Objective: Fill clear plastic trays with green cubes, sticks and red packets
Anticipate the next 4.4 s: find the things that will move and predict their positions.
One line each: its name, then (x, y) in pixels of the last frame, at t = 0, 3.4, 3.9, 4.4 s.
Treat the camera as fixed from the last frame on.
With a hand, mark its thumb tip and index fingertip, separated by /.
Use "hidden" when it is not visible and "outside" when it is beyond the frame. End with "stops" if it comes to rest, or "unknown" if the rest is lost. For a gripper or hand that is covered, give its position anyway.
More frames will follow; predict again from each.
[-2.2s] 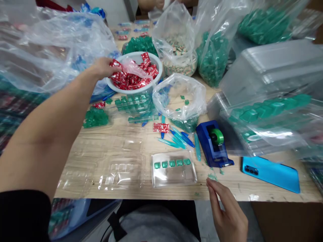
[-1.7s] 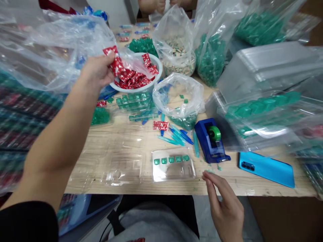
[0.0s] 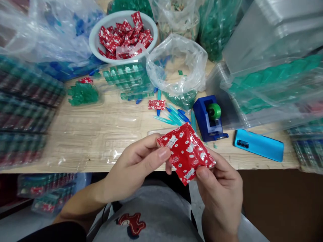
large bunch of red packets: hidden (142, 31) outside (145, 65)
left hand: (169, 149)/(173, 163) (152, 48)/(147, 38) outside (136, 48)/(138, 34)

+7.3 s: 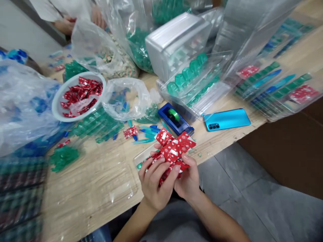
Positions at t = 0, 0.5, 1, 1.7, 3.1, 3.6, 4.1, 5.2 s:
large bunch of red packets: (172, 153) (159, 156) (144, 153) (98, 172) hidden (102, 178) (101, 179) hidden
left hand: (168, 169)/(177, 169) (154, 174)/(162, 171) (141, 174)/(149, 167) (96, 197)/(102, 185) unknown
right hand: (181, 154)/(169, 151) (161, 162)/(151, 158) (145, 161)/(135, 163) (99, 180)/(100, 181) unknown

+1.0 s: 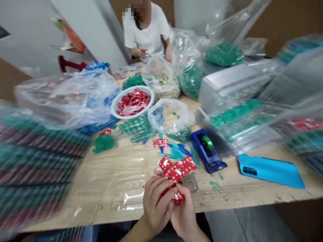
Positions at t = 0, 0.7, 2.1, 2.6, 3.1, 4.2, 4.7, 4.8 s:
large bunch of red packets: (176, 173) (135, 173) hidden (142, 182) (143, 183) hidden hidden hidden
left hand: (169, 194)/(177, 190) (127, 196)/(134, 187) unknown
right hand: (177, 182)/(166, 179) (133, 181)/(131, 182) unknown

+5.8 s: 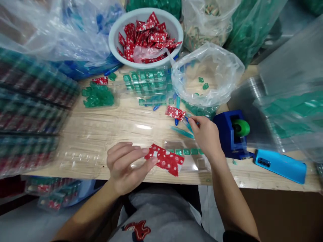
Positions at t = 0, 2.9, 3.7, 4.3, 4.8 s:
red patterned packet: (175, 113) (197, 174) (236, 170) stops
red patterned packet: (165, 159) (177, 187) (225, 212) outside outside
left hand: (150, 151)/(151, 161) (162, 185)/(165, 198) (227, 216)/(233, 238) outside (191, 227)/(189, 209)
right hand: (189, 119)/(186, 121) (219, 187)/(221, 189) (268, 206)/(259, 195) outside unknown

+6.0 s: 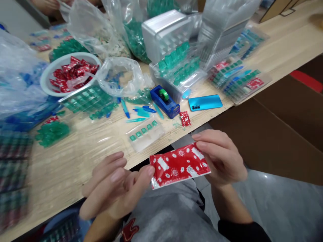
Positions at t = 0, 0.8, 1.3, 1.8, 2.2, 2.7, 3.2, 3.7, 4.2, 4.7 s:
red patterned packet: (179, 165) (192, 118) (191, 120) (191, 120) (191, 120) (191, 118) (165, 130) (140, 180) (150, 193) (133, 139)
left hand: (145, 157)/(134, 164) (152, 158)/(156, 155) (208, 135)/(223, 137) unknown
right hand: (197, 151)/(193, 145) (197, 122)/(196, 128) (210, 148)/(203, 136) (225, 149)/(225, 139) (202, 127)/(201, 128) (201, 123)/(198, 122) (180, 135)/(180, 132) (173, 180)/(164, 219) (162, 194)/(168, 179) (132, 138)/(140, 137)

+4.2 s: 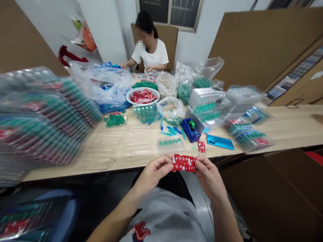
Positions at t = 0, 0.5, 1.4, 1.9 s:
red patterned packet: (184, 163) (166, 138) (173, 127) (197, 138)
left hand: (172, 164)/(172, 169) (143, 153)/(148, 157) (139, 127)/(156, 125) (153, 147)/(164, 149)
right hand: (195, 161)/(194, 162) (174, 137)/(175, 141) (181, 130)/(182, 133) (203, 145)/(203, 149)

